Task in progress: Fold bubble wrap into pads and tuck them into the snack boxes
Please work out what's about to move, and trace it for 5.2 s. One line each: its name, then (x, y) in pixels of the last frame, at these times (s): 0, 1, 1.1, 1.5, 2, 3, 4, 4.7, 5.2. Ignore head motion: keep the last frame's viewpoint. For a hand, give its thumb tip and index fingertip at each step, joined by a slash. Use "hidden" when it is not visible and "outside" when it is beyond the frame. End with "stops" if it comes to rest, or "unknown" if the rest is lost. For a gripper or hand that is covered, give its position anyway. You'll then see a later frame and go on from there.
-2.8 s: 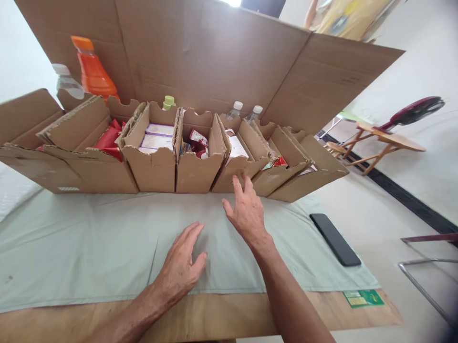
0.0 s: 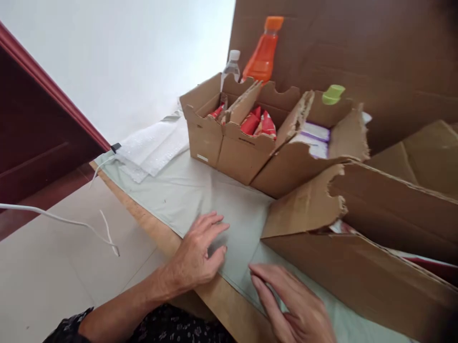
bubble wrap sheet: (159, 148) (159, 148) (159, 148) (151, 143) (193, 227) outside (306, 338) (304, 329) outside
left hand: (221, 245)/(231, 228) (208, 242)/(217, 234) stops

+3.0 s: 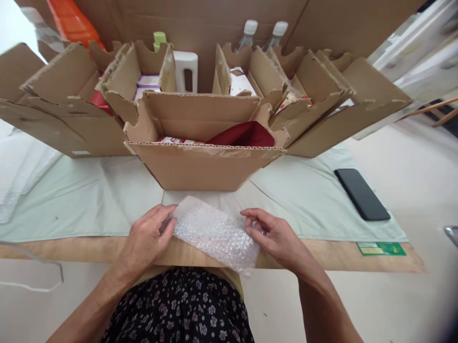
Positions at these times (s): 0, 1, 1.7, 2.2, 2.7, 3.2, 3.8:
bubble wrap sheet: (215, 232) (205, 220) (201, 216) (191, 248) (141, 214) (136, 200) (135, 199)
left hand: (172, 215)/(179, 208) (188, 244)/(191, 216) (184, 244)/(192, 224) (149, 226)/(168, 221) (110, 235)/(127, 208) (117, 223)/(119, 209) (121, 232)/(124, 219)
right hand: (249, 226)/(239, 217) (251, 236)/(247, 217) (240, 240)/(230, 235) (216, 246)/(203, 245) (159, 230)/(149, 232) (153, 213)/(146, 197) (146, 220)/(139, 223)

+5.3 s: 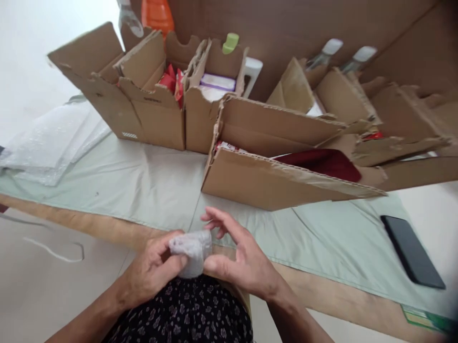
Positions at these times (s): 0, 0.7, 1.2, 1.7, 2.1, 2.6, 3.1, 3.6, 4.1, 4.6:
cardboard box with red and white snack pouch: (283, 164) (283, 164) (285, 161) (280, 161) (279, 157) (279, 157) (279, 155) (278, 154) (287, 159) (271, 171)
bubble wrap sheet: (191, 252) (363, 266) (323, 178) (275, 186) (270, 180) (261, 181) (254, 181) (254, 181) hidden hidden
left hand: (189, 251)/(189, 258) (221, 225)/(240, 195) (234, 176)/(254, 175) (232, 181)/(251, 181) (231, 180)/(250, 178) (232, 179)/(251, 178) (231, 179)/(251, 178) (233, 177)/(252, 176) (225, 176)/(231, 131) (237, 195)/(221, 160)
right hand: (196, 259)/(203, 212) (328, 263)/(327, 254) (352, 176)/(340, 181) (302, 188)/(307, 193) (294, 179)/(290, 184) unknown

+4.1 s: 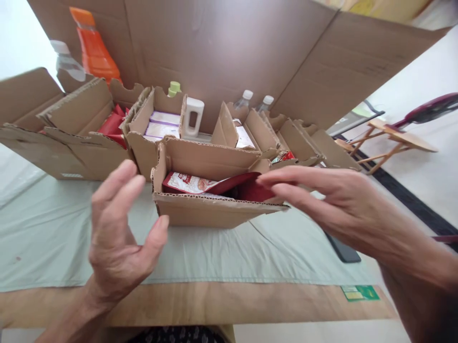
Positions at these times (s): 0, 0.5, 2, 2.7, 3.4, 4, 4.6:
cardboard box with red and white snack pouch: (215, 189) (215, 195) (186, 221) (204, 201) (211, 160) (212, 144) (192, 134)
left hand: (164, 213)/(148, 181) (186, 224)/(169, 191) (193, 315)/(168, 275) (199, 306)/(213, 272) (208, 230)/(215, 201) (210, 202)/(215, 180) (157, 213)/(162, 200)
right hand: (270, 187)/(255, 188) (249, 221)/(245, 207) (241, 181)/(227, 166) (232, 181)/(221, 162) (231, 184)/(217, 183) (219, 189)/(216, 184) (209, 187)/(206, 179)

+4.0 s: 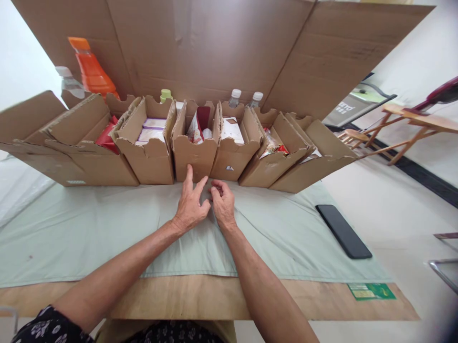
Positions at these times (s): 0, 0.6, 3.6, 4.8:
cardboard box with red and white snack pouch: (196, 143) (198, 120) stops
bubble wrap sheet: hidden outside (23, 241) (198, 265)
left hand: (204, 200)/(207, 178) (152, 212)/(157, 200) outside (146, 288)/(162, 279)
right hand: (212, 187)/(210, 182) (198, 184)/(197, 177) (175, 276)/(175, 256) (257, 276)/(263, 261)

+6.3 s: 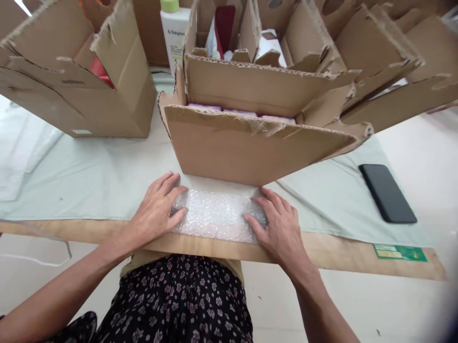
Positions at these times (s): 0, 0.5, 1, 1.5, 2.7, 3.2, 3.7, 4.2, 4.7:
cardboard box with purple and white packs: (247, 124) (247, 124) (247, 124) (247, 124) (247, 124) (247, 124) (247, 124) (246, 130) (240, 143)
bubble wrap sheet: (217, 213) (218, 226) (219, 243) (280, 51) (250, 114) stops
left hand: (182, 204)/(184, 192) (177, 214)/(186, 196) (170, 220)/(188, 228) outside/(184, 2) (186, 98)/(187, 98) unknown
right hand: (248, 211)/(251, 201) (262, 226)/(270, 201) (270, 243)/(256, 244) (407, 64)/(385, 45) (320, 107)/(310, 120) unknown

